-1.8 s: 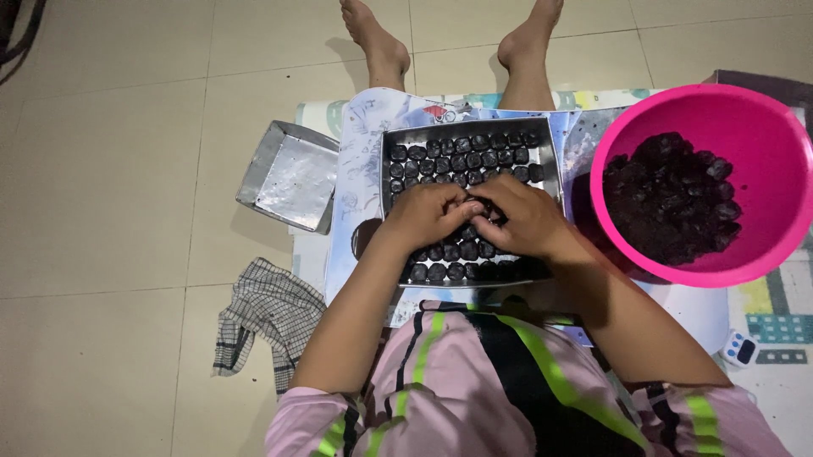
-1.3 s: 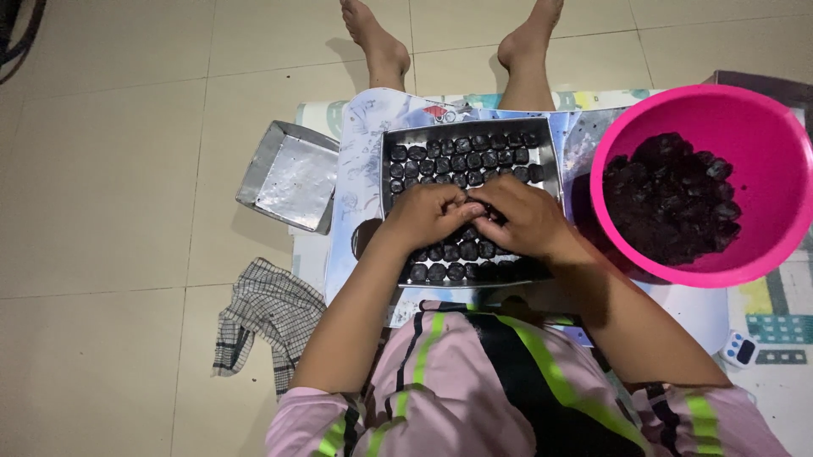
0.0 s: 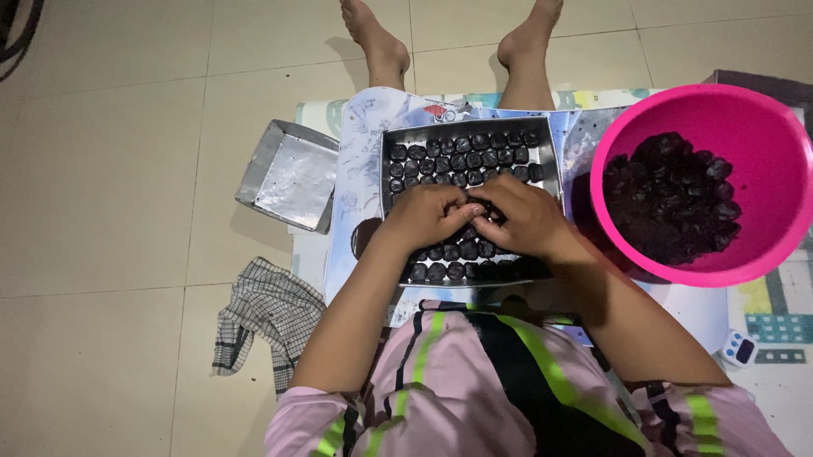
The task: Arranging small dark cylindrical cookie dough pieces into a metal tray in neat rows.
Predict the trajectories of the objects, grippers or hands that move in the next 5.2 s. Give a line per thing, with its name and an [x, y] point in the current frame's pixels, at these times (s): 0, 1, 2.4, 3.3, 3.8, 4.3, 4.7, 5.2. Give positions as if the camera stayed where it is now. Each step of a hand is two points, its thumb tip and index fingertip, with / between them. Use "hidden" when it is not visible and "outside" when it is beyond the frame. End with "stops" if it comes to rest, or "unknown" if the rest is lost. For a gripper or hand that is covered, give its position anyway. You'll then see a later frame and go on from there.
left hand: [475, 211]/[458, 215] [475, 212]/[461, 213] [474, 207]/[463, 212] [474, 209]/[461, 212] [472, 202]/[463, 208] [473, 208]/[463, 207] [471, 204]/[466, 204] [471, 206]/[469, 194]

